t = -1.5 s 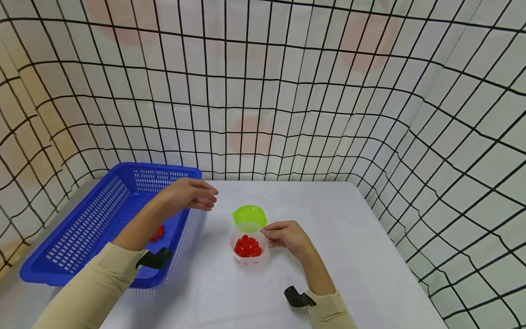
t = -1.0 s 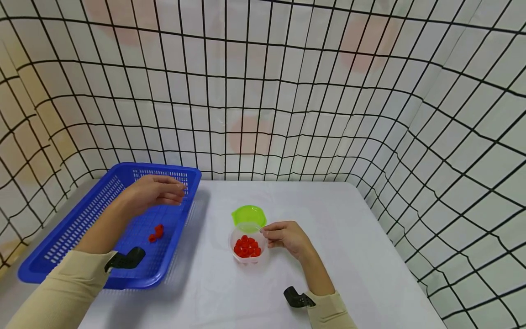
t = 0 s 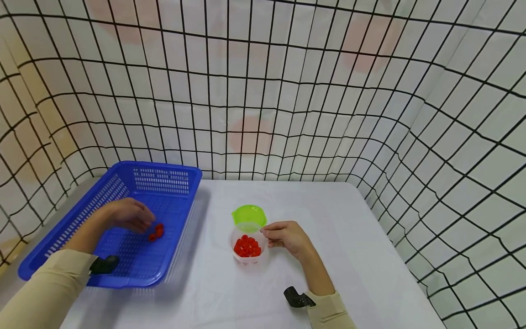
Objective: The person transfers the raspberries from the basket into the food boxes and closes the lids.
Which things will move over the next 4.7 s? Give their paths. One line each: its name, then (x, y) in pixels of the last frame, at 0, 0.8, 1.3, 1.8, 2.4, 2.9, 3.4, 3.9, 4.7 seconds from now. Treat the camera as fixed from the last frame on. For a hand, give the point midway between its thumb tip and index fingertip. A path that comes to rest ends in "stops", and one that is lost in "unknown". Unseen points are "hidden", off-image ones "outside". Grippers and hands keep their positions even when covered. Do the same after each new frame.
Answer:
red raspberry: (152, 237) (153, 236) (152, 236) (148, 234) (158, 212) (190, 202) (220, 209) (238, 226) (252, 239)
left hand: (156, 220) (156, 231) (156, 232) (153, 228) (165, 209) (196, 198) (226, 205) (245, 220) (257, 233)

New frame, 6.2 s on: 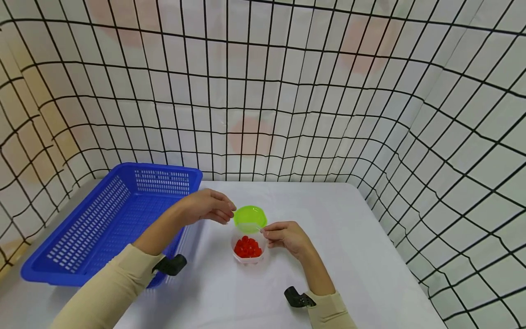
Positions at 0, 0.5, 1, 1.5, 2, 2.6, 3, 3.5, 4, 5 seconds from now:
red raspberry: (161, 228) (161, 228) (161, 228) (161, 228) (161, 228) (161, 227) (161, 227) (160, 222) (161, 217) (181, 194)
left hand: (237, 208) (202, 191) (174, 201) (163, 210) (163, 218) (164, 224) (163, 224) (163, 220) (164, 214) (186, 191)

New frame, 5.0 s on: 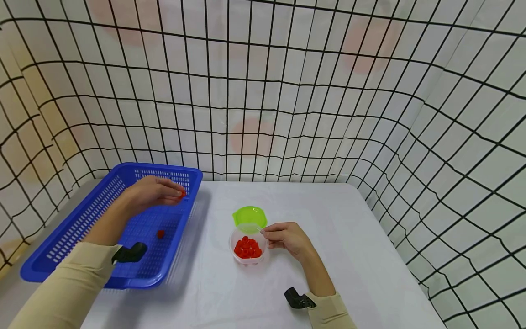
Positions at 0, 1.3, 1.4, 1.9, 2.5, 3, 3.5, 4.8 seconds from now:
red raspberry: (182, 195) (243, 225) (245, 229) (249, 235) hidden hidden hidden hidden
left hand: (187, 191) (248, 221) (250, 224) (253, 232) (254, 232) (248, 220) (217, 195) (165, 213)

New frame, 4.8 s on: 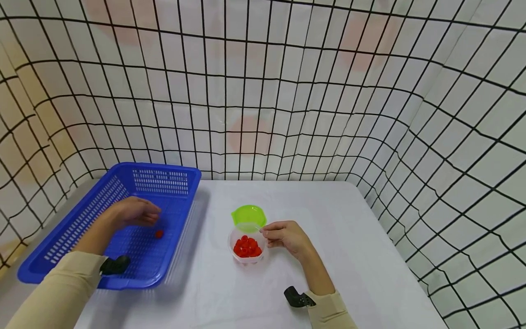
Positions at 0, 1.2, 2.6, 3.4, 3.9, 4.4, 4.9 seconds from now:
red raspberry: (159, 234) (158, 234) (159, 223) (178, 194) (212, 204) (236, 223) (244, 237)
left hand: (163, 213) (164, 227) (164, 218) (186, 190) (218, 201) (243, 219) (250, 232)

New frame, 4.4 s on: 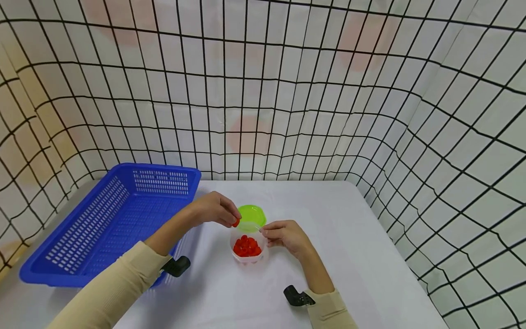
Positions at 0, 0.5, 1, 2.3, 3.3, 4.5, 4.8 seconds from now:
red raspberry: (235, 222) (243, 236) (246, 237) hidden hidden hidden hidden
left hand: (242, 218) (250, 232) (251, 234) (251, 232) (231, 203) (239, 210) (240, 210)
right hand: (266, 231) (266, 230) (266, 231) (265, 230) (269, 224) (270, 212) (267, 213)

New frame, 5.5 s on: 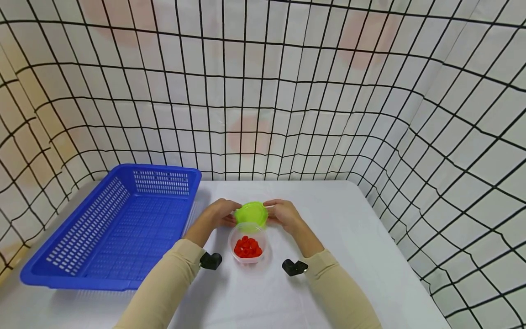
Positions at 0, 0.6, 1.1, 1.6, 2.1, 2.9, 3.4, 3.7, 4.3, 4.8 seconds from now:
green plastic lid: (251, 215) (253, 218) (252, 215) (250, 198) (245, 197) (246, 217) (246, 236) (247, 239) stops
left hand: (241, 208) (242, 210) (242, 206) (238, 188) (236, 183) (236, 204) (235, 224) (235, 228) (236, 231) (235, 234)
right hand: (269, 208) (269, 207) (266, 203) (265, 196) (258, 199) (264, 213) (264, 228) (266, 230) (266, 231) (267, 237)

